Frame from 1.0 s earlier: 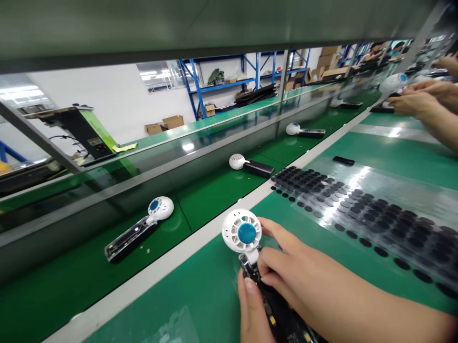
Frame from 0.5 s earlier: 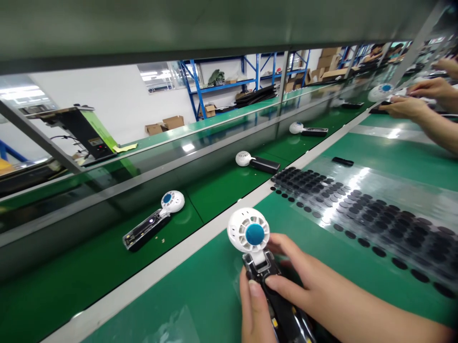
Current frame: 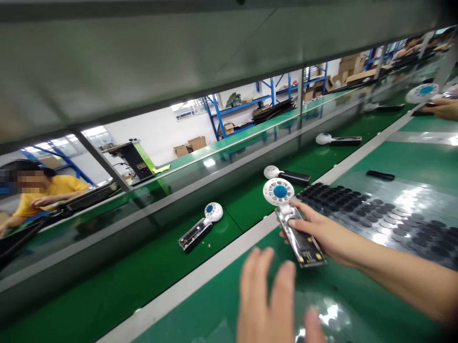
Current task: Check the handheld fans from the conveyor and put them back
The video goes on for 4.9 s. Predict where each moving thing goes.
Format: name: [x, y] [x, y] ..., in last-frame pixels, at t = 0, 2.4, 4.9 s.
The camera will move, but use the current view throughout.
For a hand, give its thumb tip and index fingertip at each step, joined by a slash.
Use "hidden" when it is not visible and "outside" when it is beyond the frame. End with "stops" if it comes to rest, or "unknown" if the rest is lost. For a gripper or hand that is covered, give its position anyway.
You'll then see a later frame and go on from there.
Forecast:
white and black handheld fan: [292, 221] [317, 153] [317, 153]
white and black handheld fan: hidden [299, 293] [305, 286]
right hand: [287, 220]/[282, 206] [357, 320]/[357, 334] [325, 304]/[303, 274]

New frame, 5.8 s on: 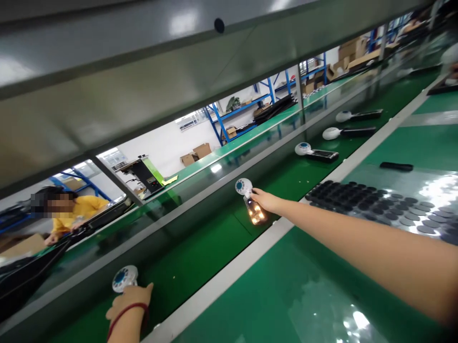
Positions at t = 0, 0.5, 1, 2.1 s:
white and black handheld fan: [269, 214] [258, 195] [262, 189] [275, 180]
white and black handheld fan: [127, 289] [172, 259] [260, 250] [256, 250]
left hand: [155, 277]/[140, 282] [181, 255]/[180, 261] [263, 246]/[265, 259] [252, 250]/[270, 259]

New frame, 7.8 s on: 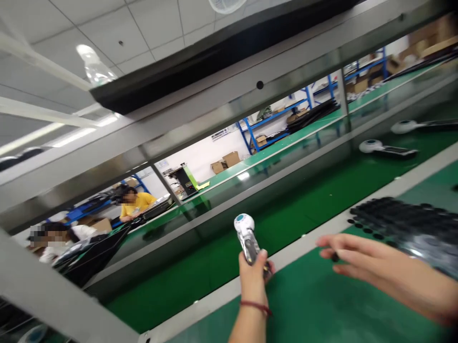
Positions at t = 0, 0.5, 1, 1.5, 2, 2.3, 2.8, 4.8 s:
white and black handheld fan: [250, 245] [321, 262] [351, 267] [353, 268] [351, 269] [351, 270] [335, 264] [305, 197]
left hand: [261, 247]/[256, 249] [351, 301]/[310, 272] [379, 322]/[326, 281] [376, 314]/[328, 282] [378, 312]/[329, 282] [377, 312]/[329, 283] [358, 302]/[313, 278] [281, 278]/[280, 287]
right hand: [340, 249]/[337, 257] [346, 254]/[354, 266] [356, 277]/[363, 288] [362, 281]/[359, 290] [359, 283]/[359, 291] [356, 281]/[355, 288] [336, 276]/[326, 246] outside

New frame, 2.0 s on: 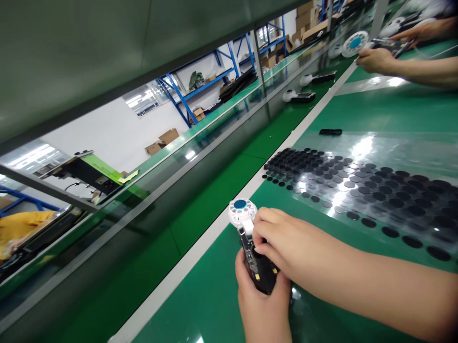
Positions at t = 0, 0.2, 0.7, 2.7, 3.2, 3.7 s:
white and black handheld fan: [253, 245] [253, 245] [238, 245] [210, 168] stops
white and black handheld fan: hidden hidden hidden [185, 291] [213, 297] [242, 304]
left hand: [280, 263]/[248, 247] [279, 263]/[247, 248] [266, 262]/[235, 250] [194, 279]/[197, 286] unknown
right hand: [267, 242]/[265, 253] [264, 241]/[263, 250] [248, 246]/[241, 215] outside outside/[284, 341] [265, 310]/[273, 327]

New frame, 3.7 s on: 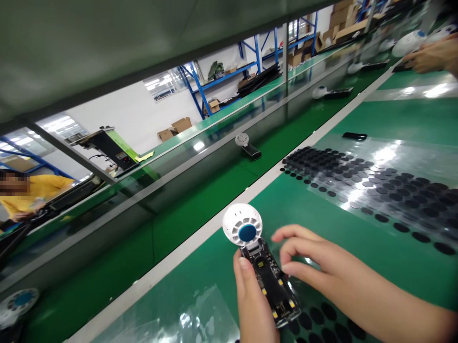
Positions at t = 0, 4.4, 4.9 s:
white and black handheld fan: [259, 264] [270, 135] [270, 135]
white and black handheld fan: hidden [139, 260] [237, 264]
left hand: [241, 254]/[247, 242] [140, 260]/[139, 254] [217, 253]/[251, 267]
right hand: [283, 267]/[289, 279] [222, 216]/[220, 208] [278, 260]/[265, 257]

